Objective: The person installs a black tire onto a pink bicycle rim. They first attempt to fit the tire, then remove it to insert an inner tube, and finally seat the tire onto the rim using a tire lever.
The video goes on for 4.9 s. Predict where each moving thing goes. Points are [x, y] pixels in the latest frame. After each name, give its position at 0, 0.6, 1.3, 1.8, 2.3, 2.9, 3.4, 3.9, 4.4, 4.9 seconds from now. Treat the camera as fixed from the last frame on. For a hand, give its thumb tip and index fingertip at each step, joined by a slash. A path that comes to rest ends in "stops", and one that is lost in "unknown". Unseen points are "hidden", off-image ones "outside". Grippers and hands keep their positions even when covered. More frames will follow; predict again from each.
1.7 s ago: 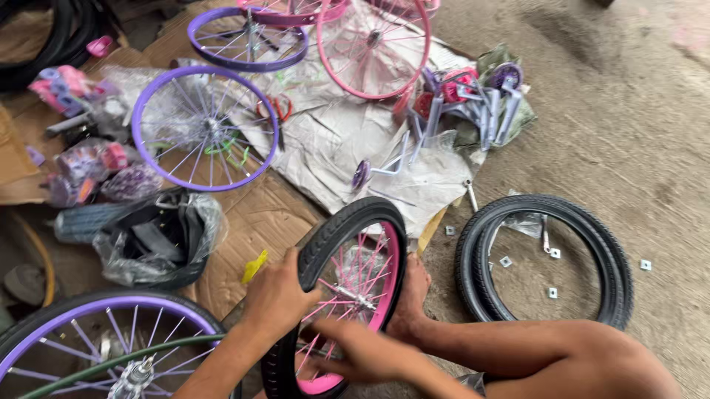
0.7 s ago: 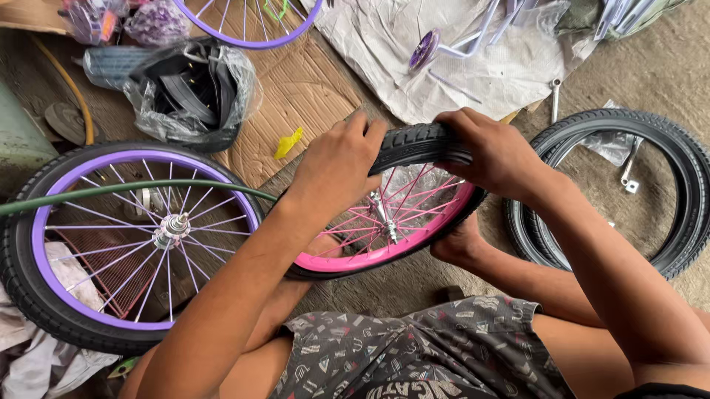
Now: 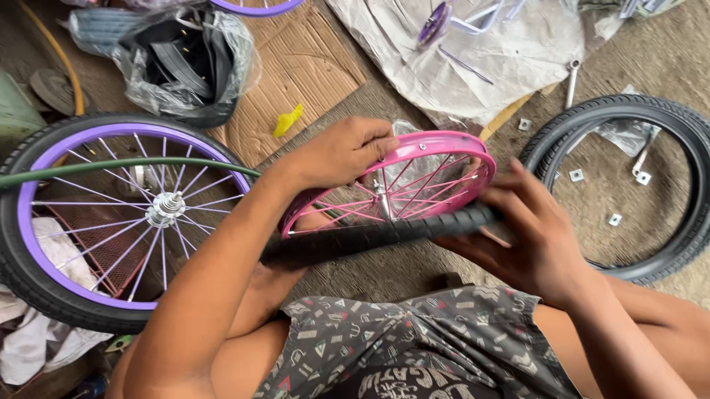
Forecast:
pink spoked bicycle rim: [386, 194] [319, 121] [142, 172] [125, 231] [454, 103] [670, 134] [689, 224] [555, 153] [489, 176] [484, 178]
black bicycle tire: [383, 235] [418, 312] [457, 154] [429, 128] [429, 128] [430, 132] [391, 132] [337, 183] [401, 190] [436, 178]
left hand: [388, 146]/[370, 157] [275, 76]/[287, 96] [308, 114]/[340, 133] [115, 234]/[150, 229] [398, 110]/[428, 98] [417, 236]/[417, 216] [391, 173]/[374, 156] [327, 231]/[322, 212] [421, 205]/[411, 192] [504, 184]/[492, 175]
right hand: [468, 242]/[482, 202] [525, 376]/[490, 323] [448, 136]/[438, 117] [438, 124]/[431, 103] [405, 278]/[412, 222] [445, 227]/[451, 192] [475, 165]/[464, 158] [670, 240]/[637, 243] [564, 235]/[540, 236] [576, 243]/[558, 241]

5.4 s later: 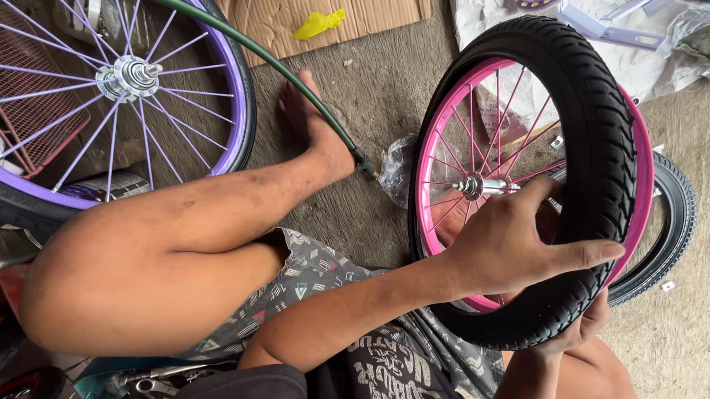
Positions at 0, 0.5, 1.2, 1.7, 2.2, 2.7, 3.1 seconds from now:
pink spoked bicycle rim: [516, 186] [518, 194] [583, 219] [655, 222] [655, 230] [554, 181] [530, 152]
black bicycle tire: [521, 183] [499, 185] [470, 179] [453, 185] [393, 158] [335, 131] [344, 129]
left hand: [610, 259]/[567, 211] [434, 94]/[422, 40] [430, 63]/[422, 20] [467, 176]/[462, 176] unknown
right hand: [595, 294]/[586, 260] [577, 303]/[557, 292] [659, 343]/[639, 319] outside/[695, 233] [518, 171]/[502, 139] [615, 298]/[594, 286] [588, 255]/[558, 247]

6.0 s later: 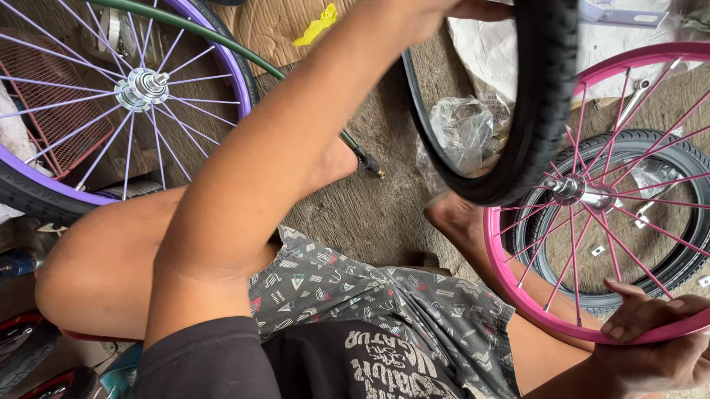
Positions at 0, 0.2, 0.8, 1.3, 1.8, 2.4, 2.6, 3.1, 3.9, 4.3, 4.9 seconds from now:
pink spoked bicycle rim: [605, 197] [601, 195] [580, 172] [506, 175] [514, 160] [513, 138] [515, 130] [510, 131] stops
black bicycle tire: hidden [438, 88] [366, 187] [466, 136] [519, 133] [541, 129] [543, 127] [542, 131] [538, 132] [537, 128] [537, 136]
right hand: [705, 326]/[655, 318] [697, 320]/[643, 316] [656, 300]/[624, 295] [576, 269]/[552, 265] [560, 258]/[600, 245] [604, 248]/[590, 222] [591, 238]/[583, 214] [575, 230]/[581, 211] [561, 228]/[586, 216] [568, 229]/[625, 235] [577, 248]/[589, 215]

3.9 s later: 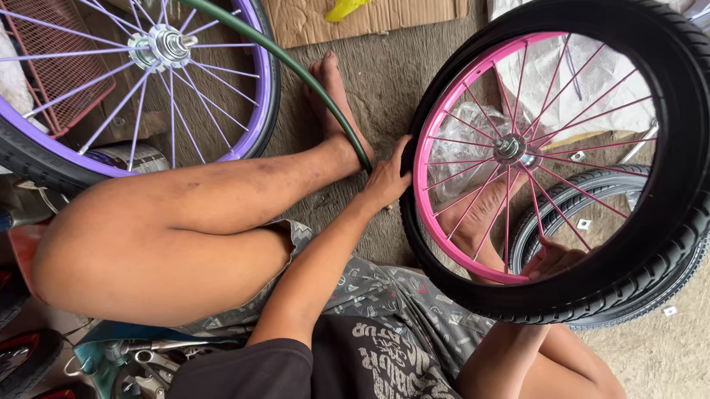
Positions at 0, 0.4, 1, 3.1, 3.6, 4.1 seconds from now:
pink spoked bicycle rim: [530, 155] [533, 161] [532, 158] [490, 146] [487, 143] [472, 154]
black bicycle tire: [557, 157] [559, 153] [556, 161] [490, 149] [491, 143] [472, 154]
right hand: [566, 254]/[591, 246] [576, 258]/[630, 272] [580, 276]/[596, 247] [559, 255]/[514, 221] [576, 250]/[515, 219] [522, 260]/[499, 233]

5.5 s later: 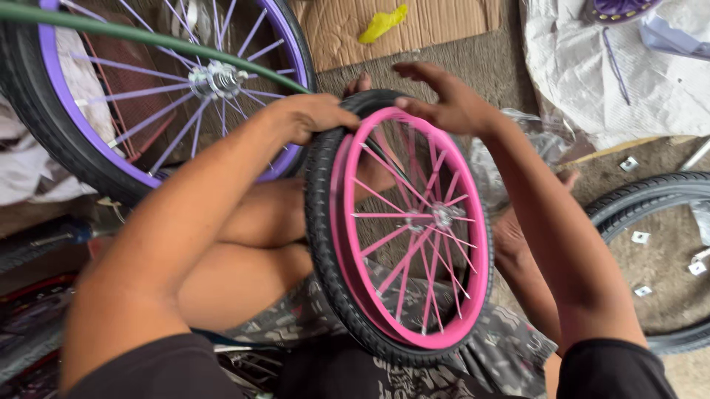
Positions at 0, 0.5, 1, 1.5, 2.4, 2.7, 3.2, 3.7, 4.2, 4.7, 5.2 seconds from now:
pink spoked bicycle rim: [410, 227] [512, 224] [492, 229] [465, 210] [471, 243] [477, 260] [480, 246] [478, 241] [472, 244] [474, 250] [485, 202]
black bicycle tire: [399, 227] [499, 198] [486, 200] [458, 189] [465, 219] [472, 238] [482, 218] [479, 219] [472, 208] [458, 222] [482, 172]
left hand: [363, 128]/[362, 132] [527, 143]/[529, 127] [516, 183]/[509, 150] [457, 178]/[446, 153] [463, 276]/[459, 217] [469, 283]/[466, 234] [484, 254]/[463, 211] [475, 257]/[453, 209] [478, 222]/[464, 180] [428, 280]/[422, 222] [438, 180]/[421, 148]
right hand: [398, 108]/[393, 68] [579, 151]/[577, 78] [574, 208]/[575, 152] [526, 175]/[549, 134] [515, 238]/[520, 202] [529, 279]/[523, 229] [534, 234]/[544, 187] [532, 236]/[517, 193] [487, 229]/[495, 198] [512, 247]/[511, 201] [512, 157]/[532, 126]

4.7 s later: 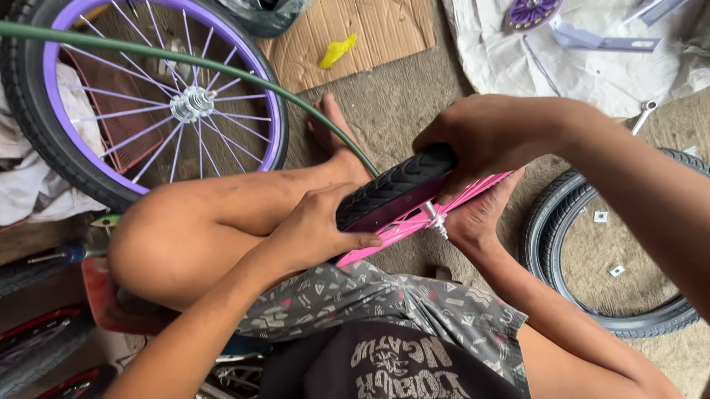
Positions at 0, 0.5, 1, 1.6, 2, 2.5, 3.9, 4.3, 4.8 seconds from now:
pink spoked bicycle rim: [416, 214] [424, 175] [415, 206] [443, 163] [449, 153] [449, 150] [451, 134] [473, 144] [463, 234]
black bicycle tire: [399, 191] [417, 149] [411, 184] [450, 132] [460, 124] [440, 125] [456, 109] [491, 116] [471, 245]
left hand: [379, 245]/[372, 198] [382, 161]/[365, 137] [361, 230]/[354, 188] [412, 145]/[407, 99] [413, 145]/[415, 90] [401, 141]/[391, 96] [376, 138]/[371, 110] [457, 111]/[439, 128] [412, 366]/[415, 309]
right hand: [445, 204]/[440, 166] [437, 131]/[449, 103] [498, 200]/[493, 168] [484, 134]/[498, 108] [510, 135]/[518, 109] [429, 143]/[443, 103] [412, 139]/[440, 102] [424, 212]/[439, 174] [530, 378]/[522, 325]

